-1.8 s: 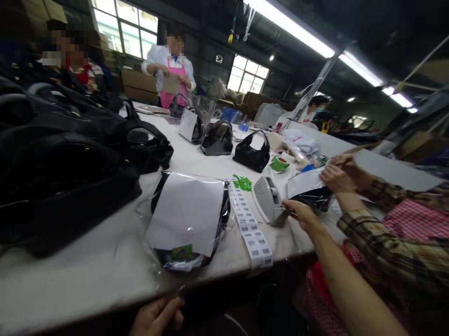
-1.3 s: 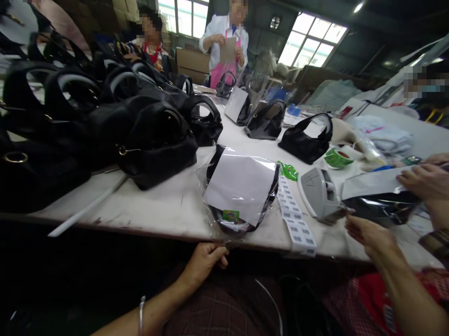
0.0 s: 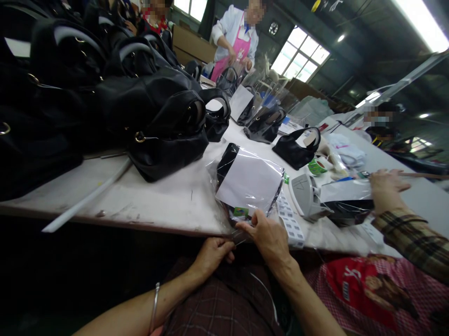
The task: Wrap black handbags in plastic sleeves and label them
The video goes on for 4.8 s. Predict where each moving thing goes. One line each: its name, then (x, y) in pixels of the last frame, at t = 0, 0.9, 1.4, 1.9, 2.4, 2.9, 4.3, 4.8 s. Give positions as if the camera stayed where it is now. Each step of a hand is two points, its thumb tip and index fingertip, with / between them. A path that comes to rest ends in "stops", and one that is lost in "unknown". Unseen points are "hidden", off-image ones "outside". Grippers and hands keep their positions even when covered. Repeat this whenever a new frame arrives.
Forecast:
black handbag in clear sleeve with white paper: (249, 184) (257, 190) (257, 190) (254, 189) (253, 190) (253, 190) (261, 168) (251, 162)
left hand: (235, 242)/(234, 254) (235, 241)/(232, 249) (234, 241)/(231, 251) (235, 245)/(234, 249) (226, 273)/(229, 269) (214, 186)/(204, 178) (267, 131)/(261, 115) (286, 113)/(272, 122)
right hand: (239, 221)/(252, 223) (225, 271)/(227, 236) (225, 271)/(225, 237) (258, 258)/(259, 242) (252, 252)/(248, 238) (285, 212)/(283, 205) (295, 168)/(290, 170) (278, 172)/(276, 165)

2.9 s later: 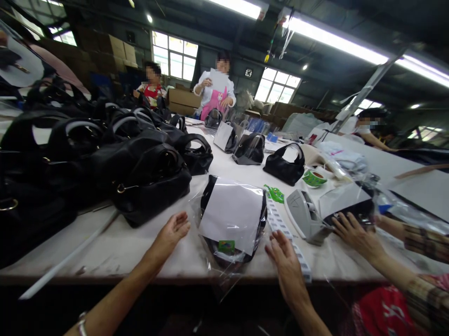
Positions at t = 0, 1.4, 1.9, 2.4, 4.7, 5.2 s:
black handbag in clear sleeve with white paper: (232, 220) (234, 196) (231, 191) (233, 184) (245, 195) (251, 199)
left hand: (192, 222)/(187, 215) (230, 163)/(226, 149) (247, 143)/(242, 151) (221, 159)/(220, 169) (211, 213)/(207, 221) (238, 222)/(247, 215)
right hand: (274, 239)/(275, 231) (269, 190)/(269, 191) (259, 195)/(261, 187) (260, 177)/(255, 182) (264, 217)/(263, 212) (241, 229)/(238, 228)

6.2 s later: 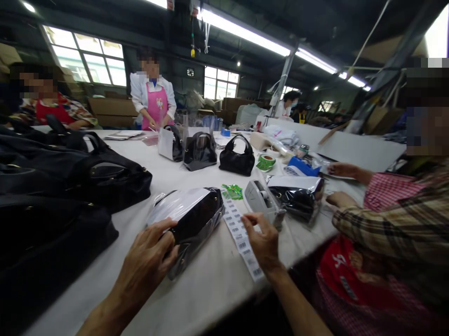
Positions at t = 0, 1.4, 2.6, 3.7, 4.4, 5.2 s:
black handbag in clear sleeve with white paper: (188, 220) (188, 221) (185, 230) (183, 230) (183, 231) (183, 226)
left hand: (173, 241)/(172, 249) (173, 244)/(173, 253) (210, 212)/(215, 191) (213, 207)/(218, 195) stops
right hand: (244, 218)/(245, 219) (190, 254)/(194, 259) (230, 202)/(229, 201) (289, 206)/(288, 204) (277, 223)/(285, 227) (207, 215)/(206, 229)

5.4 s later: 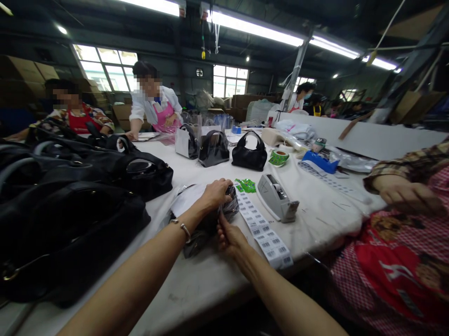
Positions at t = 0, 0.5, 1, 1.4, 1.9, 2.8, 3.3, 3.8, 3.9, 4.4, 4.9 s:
black handbag in clear sleeve with white paper: (202, 215) (204, 214) (205, 215) (209, 214) (225, 263) (220, 227) (191, 238) stops
strip of barcode labels: (263, 233) (263, 233) (263, 233) (263, 233) (263, 233) (263, 233) (263, 233) (263, 233) (262, 227) (266, 228) (259, 223)
left hand: (229, 199)/(233, 187) (234, 196)/(235, 178) (152, 204)/(169, 210) (142, 206)/(171, 202) (173, 243)/(188, 230) (178, 210)/(196, 219) (141, 243)/(154, 245) (231, 319)/(235, 299) (260, 292)/(255, 272) (291, 262)/(286, 255) (273, 240)/(274, 244)
right hand: (217, 215)/(219, 231) (213, 227)/(223, 237) (241, 178)/(235, 186) (264, 192)/(251, 205) (259, 206)/(241, 211) (262, 226)/(247, 224) (255, 208)/(258, 220) (290, 271)/(292, 273) (290, 269)/(291, 274) (297, 260)/(296, 253) (280, 256)/(282, 255)

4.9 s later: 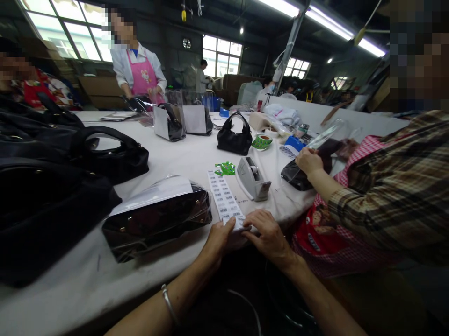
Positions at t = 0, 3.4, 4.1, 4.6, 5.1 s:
black handbag in clear sleeve with white paper: (159, 217) (159, 217) (162, 217) (174, 232) hidden
strip of barcode labels: (225, 201) (222, 190) (229, 191) stops
small white barcode sticker: hidden (187, 189) (184, 188) (216, 214) hidden
left hand: (238, 216)/(242, 220) (225, 207)/(227, 202) (107, 227)/(116, 209) (116, 279)/(119, 217) unknown
right hand: (244, 229)/(245, 229) (228, 212)/(227, 202) (203, 190)/(190, 199) unknown

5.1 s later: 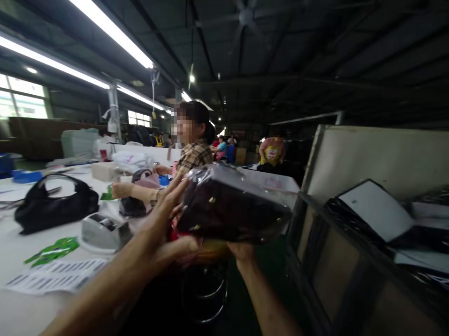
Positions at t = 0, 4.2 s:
right hand: (231, 215)/(222, 211) outside

